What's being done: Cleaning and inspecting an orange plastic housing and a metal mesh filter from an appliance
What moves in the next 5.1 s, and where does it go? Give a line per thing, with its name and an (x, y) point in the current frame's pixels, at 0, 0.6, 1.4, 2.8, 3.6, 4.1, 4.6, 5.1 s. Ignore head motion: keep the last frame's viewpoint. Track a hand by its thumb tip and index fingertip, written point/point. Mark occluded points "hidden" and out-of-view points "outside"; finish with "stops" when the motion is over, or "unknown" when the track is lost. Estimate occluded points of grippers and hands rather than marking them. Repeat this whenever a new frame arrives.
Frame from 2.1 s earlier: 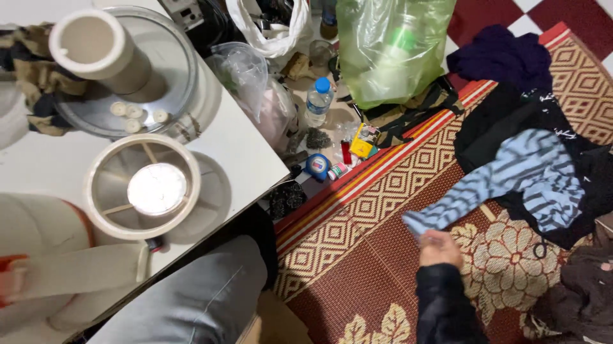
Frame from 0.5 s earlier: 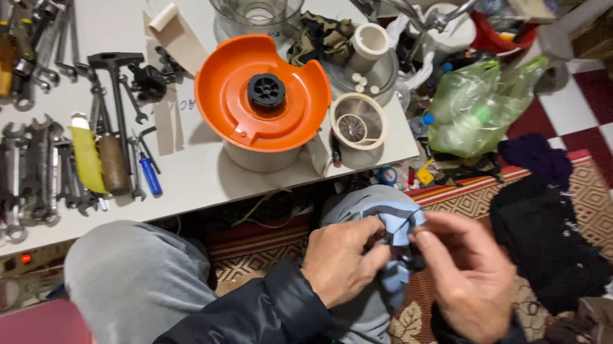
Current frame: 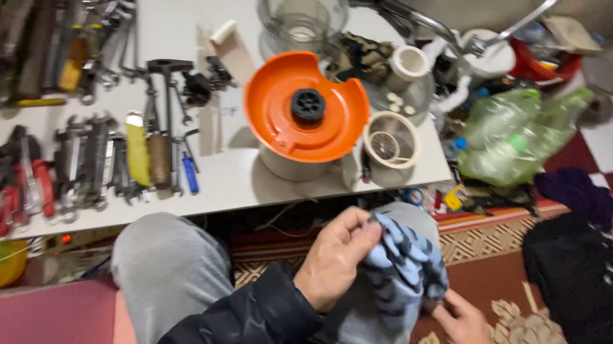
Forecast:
blue and black striped cloth: (404, 268) (375, 261) (339, 180) (357, 179) (353, 183) (357, 183) (323, 198) (315, 189)
left hand: (374, 231)/(379, 237) (341, 229)/(352, 212) (326, 206)/(333, 207) (245, 82)/(253, 86) (240, 80)/(248, 76) (243, 84)/(252, 82) (243, 86)/(248, 76) (241, 85)/(247, 76)
right hand: (435, 309)/(430, 295) (339, 291)/(349, 240) (332, 200)/(333, 154) (337, 127)/(339, 112) (335, 117)/(343, 111) (331, 97)/(336, 95) (315, 146)/(322, 146) (306, 138)/(302, 134)

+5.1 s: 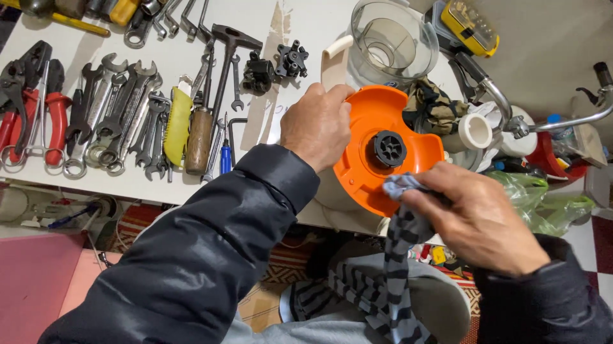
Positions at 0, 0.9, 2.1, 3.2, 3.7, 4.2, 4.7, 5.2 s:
blue and black striped cloth: (397, 256) (387, 265) (389, 259) (402, 263) (384, 264) (386, 264) stops
left hand: (344, 103)/(349, 92) (344, 106)/(351, 92) (343, 103)/(349, 92) (342, 107)/(351, 94) (341, 113)/(351, 104) (342, 116)/(351, 103) (344, 112)/(352, 98) (342, 102)/(350, 95)
right hand: (406, 198)/(398, 188) (375, 200)/(368, 183) (398, 199)/(381, 193) (448, 184)/(429, 176) (370, 187)/(361, 168) (358, 155)/(368, 154) (364, 146)/(368, 147) (362, 137)/(369, 140)

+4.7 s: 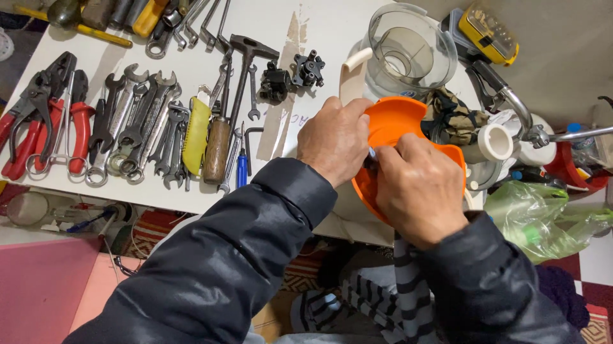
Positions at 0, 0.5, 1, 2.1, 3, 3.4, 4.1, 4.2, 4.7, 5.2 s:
blue and black striped cloth: (407, 285) (410, 283) (400, 276) (394, 276) (402, 267) (391, 268) (399, 281) (401, 285) (387, 289) (410, 298)
left hand: (362, 125)/(370, 111) (361, 116)/(368, 108) (360, 112)/(363, 123) (358, 112)/(357, 133) (359, 108)/(359, 141) (355, 104)/(357, 139) (364, 123)/(363, 137) (364, 123)/(364, 137) stops
right hand: (383, 160)/(388, 162) (381, 151)/(389, 155) (356, 160)/(356, 153) (360, 177)/(355, 174) (368, 170)/(369, 161) (361, 155)/(352, 135) (422, 259)/(396, 234) (428, 259)/(403, 236) (400, 246)/(385, 220) (451, 275)/(436, 247)

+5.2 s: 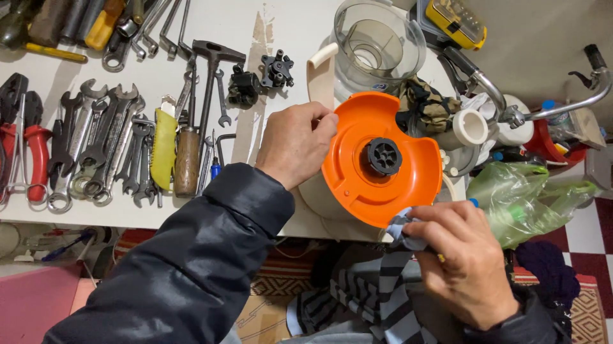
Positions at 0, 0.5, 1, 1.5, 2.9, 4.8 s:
blue and black striped cloth: (388, 285) (398, 288) (422, 284) (431, 284) (393, 311) outside
left hand: (328, 119)/(331, 127) (332, 121)/(333, 126) (337, 122)/(339, 116) (335, 122)/(338, 116) (340, 124)/(339, 118) (255, 281)/(254, 260)
right hand: (426, 257)/(409, 232) (451, 215)/(444, 199) (424, 177)/(419, 160) (422, 152)/(421, 137) (449, 318)/(443, 288) outside

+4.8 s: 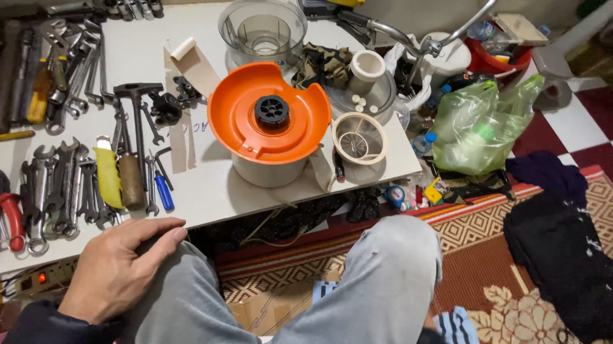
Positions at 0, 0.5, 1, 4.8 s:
blue and black striped cloth: (456, 327) (441, 343) outside (406, 336)
left hand: (177, 239)/(178, 227) (181, 238)/(182, 226) (197, 251)/(199, 225) unknown

